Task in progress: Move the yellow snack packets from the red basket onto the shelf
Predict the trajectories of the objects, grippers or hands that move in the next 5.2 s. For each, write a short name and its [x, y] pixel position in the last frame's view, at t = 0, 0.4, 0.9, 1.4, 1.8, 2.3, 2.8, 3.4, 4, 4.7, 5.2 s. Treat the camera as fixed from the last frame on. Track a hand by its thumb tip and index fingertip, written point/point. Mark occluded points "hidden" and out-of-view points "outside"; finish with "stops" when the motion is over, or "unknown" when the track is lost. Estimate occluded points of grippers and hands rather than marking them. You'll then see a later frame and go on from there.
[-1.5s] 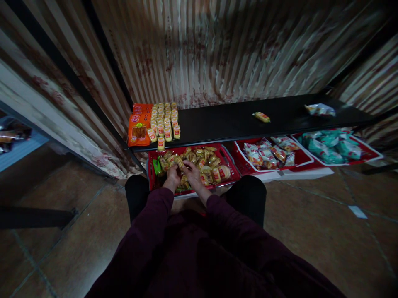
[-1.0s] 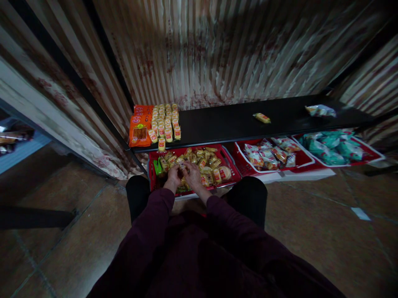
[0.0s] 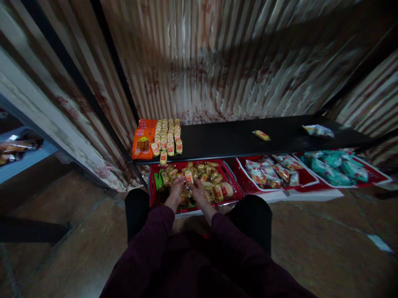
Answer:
yellow snack packet with red label: [189, 177] [189, 172] [184, 153] [182, 148] [180, 146] [180, 145] [179, 143] [179, 144] stops
left hand: [186, 181]/[185, 177] [185, 179]/[186, 174] [183, 163]/[182, 156] [181, 158]/[181, 150] [181, 158]/[180, 150] [181, 160]/[181, 149] [182, 158]/[181, 147] [181, 161]/[180, 148] [182, 166]/[183, 154] [178, 200]/[181, 197] [179, 200]/[182, 197]
right hand: [190, 182]/[190, 178] [191, 177]/[190, 174] [185, 159]/[184, 156] [183, 152]/[183, 151] [181, 150]/[182, 148] [180, 148]/[182, 143] [181, 145]/[182, 141] [180, 147]/[182, 143] [184, 152]/[186, 147] [188, 191]/[184, 189] [184, 198]/[182, 195]

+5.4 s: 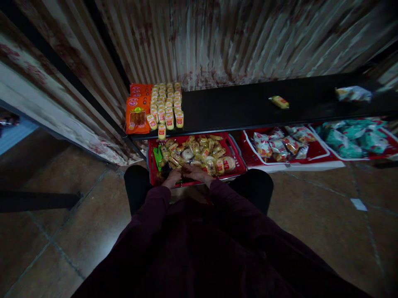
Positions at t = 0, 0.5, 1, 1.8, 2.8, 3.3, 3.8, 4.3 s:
left hand: [181, 176]/[184, 172] [182, 172]/[185, 170] [185, 164]/[185, 164] [185, 166]/[184, 161] [185, 167]/[182, 163] [186, 166]/[183, 163] [186, 167]/[184, 164] [180, 166]/[180, 163]
right hand: [184, 176]/[182, 172] [188, 168]/[187, 167] [188, 169]/[184, 166] [192, 165]/[190, 157] [190, 168]/[184, 162] stops

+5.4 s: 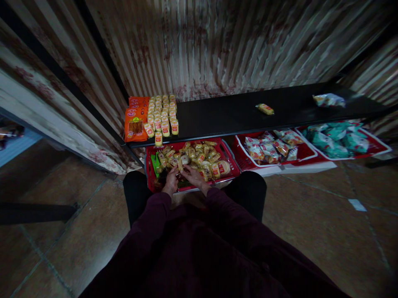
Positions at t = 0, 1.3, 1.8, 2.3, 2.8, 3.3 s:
yellow snack packet with red label: [180, 165] [184, 165] [184, 165] [184, 166] [190, 149] [195, 121]
left hand: [179, 170]/[178, 165] [183, 169]/[182, 166] [183, 170]/[181, 167] [185, 169]/[182, 166] [190, 155]/[190, 149] [192, 128]/[192, 123]
right hand: [182, 172]/[181, 166] [185, 169]/[183, 166] [184, 169]/[182, 167] [185, 167]/[184, 165] [192, 152]/[191, 148] [195, 124]/[197, 120]

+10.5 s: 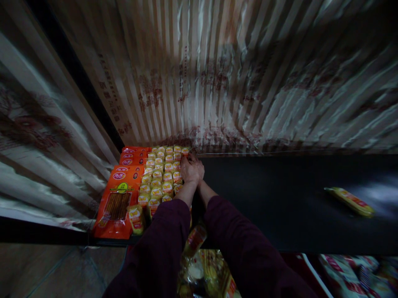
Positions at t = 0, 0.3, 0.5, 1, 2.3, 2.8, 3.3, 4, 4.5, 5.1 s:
yellow snack packet with red label: hidden hidden hidden hidden hidden hidden hidden [177, 230] [179, 234] [176, 220]

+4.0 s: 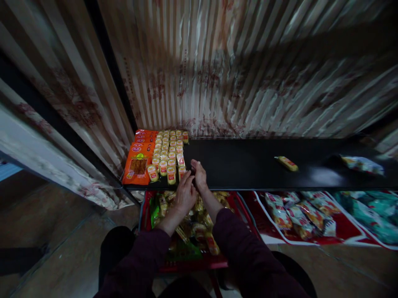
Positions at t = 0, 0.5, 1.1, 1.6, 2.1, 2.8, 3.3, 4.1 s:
left hand: [191, 186]/[196, 176] [188, 201]/[192, 189] [190, 190]/[190, 180] [188, 189]/[190, 176] [184, 188]/[188, 175] [180, 192]/[185, 181] [173, 188]/[176, 180] [172, 187]/[176, 179]
right hand: [199, 161]/[191, 160] [192, 173]/[185, 172] [190, 170]/[184, 167] [188, 164]/[185, 162] [185, 164]/[181, 161] [185, 166]/[184, 162] [182, 168]/[184, 164] [187, 168]/[185, 166]

